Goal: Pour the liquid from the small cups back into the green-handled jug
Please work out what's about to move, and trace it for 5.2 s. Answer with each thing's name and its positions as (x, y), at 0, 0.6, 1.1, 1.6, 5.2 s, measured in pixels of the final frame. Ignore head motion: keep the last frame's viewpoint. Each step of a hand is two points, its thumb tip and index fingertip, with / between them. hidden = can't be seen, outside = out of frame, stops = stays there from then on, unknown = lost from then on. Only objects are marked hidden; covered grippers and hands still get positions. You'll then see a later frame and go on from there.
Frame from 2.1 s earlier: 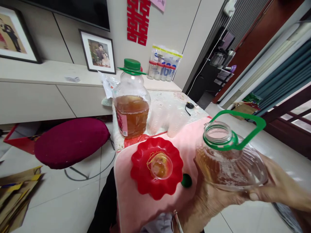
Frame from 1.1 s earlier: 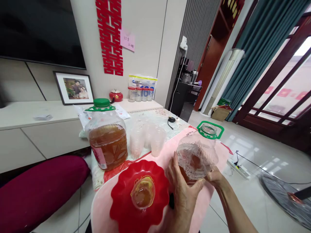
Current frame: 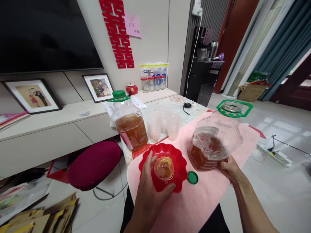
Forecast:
small clear plastic cup: (164, 169) (162, 169) (161, 167) (200, 202) (210, 112)
left hand: (171, 182)/(150, 152) (168, 174)/(149, 152) (167, 173)/(147, 151) (202, 217)/(184, 169) unknown
right hand: (218, 162)/(211, 146) (218, 162)/(212, 144) (240, 165)/(239, 162) (219, 189)/(223, 208) (226, 121)/(223, 129)

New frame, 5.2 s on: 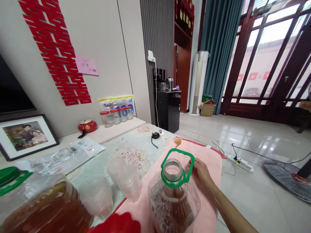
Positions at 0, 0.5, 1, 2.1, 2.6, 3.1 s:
open clear plastic jug with green handle: (173, 197) (173, 197) (173, 197) (173, 197) (173, 197) (175, 206)
small clear plastic cup: hidden hidden hidden (117, 163) outside hidden
right hand: (189, 156)/(190, 165) (192, 187)/(192, 190) (192, 188)/(193, 191) (192, 187)/(192, 189) (191, 187)/(192, 186) (200, 205)/(186, 178)

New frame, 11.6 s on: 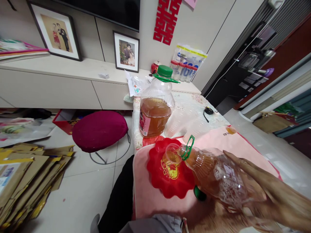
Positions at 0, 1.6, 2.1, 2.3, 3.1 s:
open clear plastic jug with green handle: (221, 176) (221, 173) (243, 170) (258, 170) (234, 159)
right hand: (242, 203)/(228, 156) (239, 197)/(225, 152) (264, 207)/(248, 151) (269, 209)/(250, 150) (256, 188)/(241, 146)

